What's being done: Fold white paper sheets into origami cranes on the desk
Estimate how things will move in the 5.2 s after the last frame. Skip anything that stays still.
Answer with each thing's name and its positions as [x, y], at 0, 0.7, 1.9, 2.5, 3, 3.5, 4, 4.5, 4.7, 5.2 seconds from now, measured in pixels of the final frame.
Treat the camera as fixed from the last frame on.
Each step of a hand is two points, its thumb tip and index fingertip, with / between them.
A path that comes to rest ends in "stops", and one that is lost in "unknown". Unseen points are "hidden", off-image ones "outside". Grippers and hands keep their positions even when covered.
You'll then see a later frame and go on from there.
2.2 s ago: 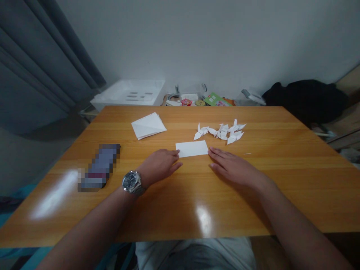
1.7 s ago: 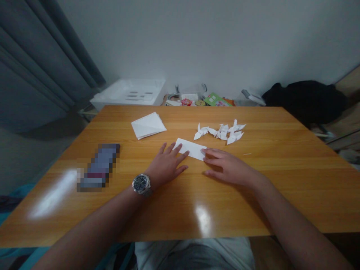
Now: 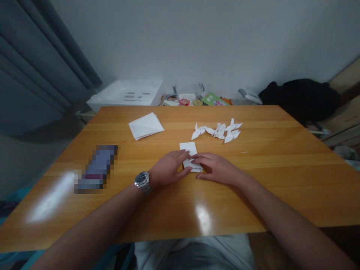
folded white paper sheet: [191, 157] [192, 155] [194, 159] [195, 161] [195, 161] [197, 160] [194, 160] [196, 165] stops
left hand: [190, 169]/[192, 157] [189, 163]/[190, 165] [190, 161]/[188, 153] [189, 157]/[189, 157] [189, 155]/[190, 152] [190, 155]/[190, 150] [188, 154]/[189, 151] [192, 157]/[189, 154] [191, 155]/[189, 153] [191, 155]/[188, 156]
right hand: [198, 178]/[191, 165] [200, 165]/[197, 163] [198, 159]/[196, 151] [199, 159]/[198, 158] [199, 156]/[195, 156] [200, 155]/[196, 155] [205, 148]/[202, 152] [198, 157]/[197, 160] stops

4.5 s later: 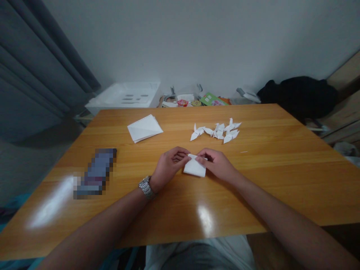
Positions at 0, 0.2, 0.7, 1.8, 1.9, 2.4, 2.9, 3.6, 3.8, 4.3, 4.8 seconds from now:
folded white paper sheet: [195, 167] [195, 166] [194, 167] [198, 163] [198, 161] [196, 158] [194, 157] [192, 161] [192, 160] [190, 168] [192, 167]
left hand: [191, 158]/[189, 155] [191, 156]/[188, 155] [190, 156]/[188, 158] [194, 161]/[191, 157] [194, 161]/[191, 159] [191, 157]/[191, 157] [188, 152]/[186, 155] [187, 151]/[189, 155] [187, 151]/[189, 154] [190, 156]/[190, 160] [189, 155]/[191, 158]
right hand: [198, 158]/[197, 161] [197, 158]/[197, 161] [197, 159]/[197, 161] [199, 156]/[199, 160] [201, 153]/[201, 157] [202, 152]/[202, 157] [201, 152]/[202, 158] [198, 153]/[197, 156] [198, 153]/[196, 156] [196, 159]/[194, 164] [198, 159]/[196, 163]

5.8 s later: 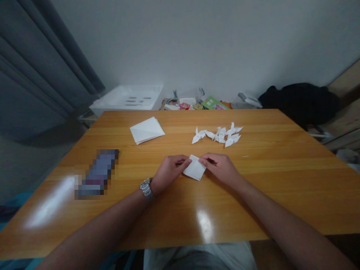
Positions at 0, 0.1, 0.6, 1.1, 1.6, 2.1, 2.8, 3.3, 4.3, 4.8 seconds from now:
folded white paper sheet: [195, 168] [195, 169] [195, 169] [199, 162] [197, 164] [197, 164] [198, 164] [198, 162] [192, 173] [194, 178]
right hand: [201, 160]/[199, 165] [201, 160]/[199, 165] [202, 159]/[200, 164] [205, 155]/[203, 159] [203, 157]/[202, 161] [204, 157]/[202, 161] [204, 156]/[203, 160] [205, 155]/[203, 159] [198, 164]/[197, 169] [196, 166]/[195, 172]

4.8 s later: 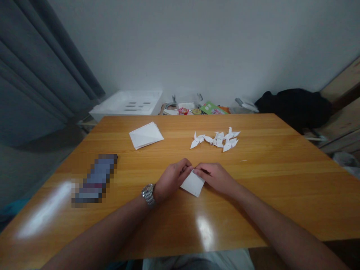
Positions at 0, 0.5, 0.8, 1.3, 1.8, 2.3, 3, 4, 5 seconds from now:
folded white paper sheet: [193, 183] [191, 181] [191, 177] [196, 172] [197, 172] [194, 169] [193, 168] [194, 168] [196, 169]
left hand: [193, 167]/[191, 171] [189, 165]/[188, 169] [187, 163]/[186, 166] [189, 172]/[194, 163] [191, 176]/[195, 166] [189, 173]/[191, 161] [190, 174]/[190, 163] [190, 173]/[191, 159] [192, 174]/[192, 163]
right hand: [195, 171]/[194, 177] [197, 170]/[195, 174] [199, 168]/[197, 173] [202, 163]/[200, 166] [201, 163]/[200, 166] [197, 173]/[191, 160] [195, 177]/[191, 161] [201, 174]/[196, 159] [206, 160]/[199, 157]

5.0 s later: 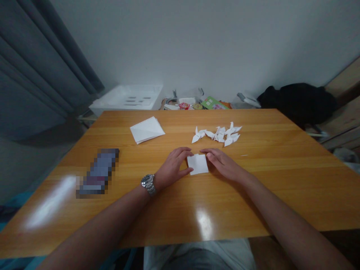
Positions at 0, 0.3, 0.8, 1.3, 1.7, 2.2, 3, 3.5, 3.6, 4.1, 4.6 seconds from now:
folded white paper sheet: [197, 164] [194, 167] [191, 171] [193, 161] stops
left hand: [193, 168]/[193, 157] [184, 153]/[187, 166] [189, 171]/[194, 164] [190, 168]/[190, 158] [192, 172]/[192, 164] [192, 168]/[190, 163] [195, 176]/[197, 168] [197, 178]/[200, 169] stops
right hand: [207, 154]/[200, 152] [204, 161]/[198, 159] [205, 162]/[199, 156] [202, 167]/[195, 160] [204, 171]/[195, 164] [205, 176]/[195, 165] [207, 159]/[205, 161] [205, 157]/[205, 156] stops

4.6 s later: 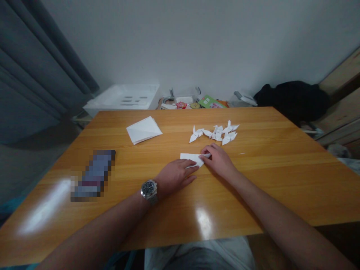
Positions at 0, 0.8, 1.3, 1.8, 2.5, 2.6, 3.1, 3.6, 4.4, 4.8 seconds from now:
right hand: [201, 156]/[203, 156] [201, 156]/[203, 156] [207, 148]/[206, 135] [200, 169]/[192, 161] [201, 169]/[198, 167] [202, 167]/[200, 168] [208, 155]/[202, 150] [208, 153]/[203, 148] [204, 177]/[195, 159] [203, 171]/[196, 158]

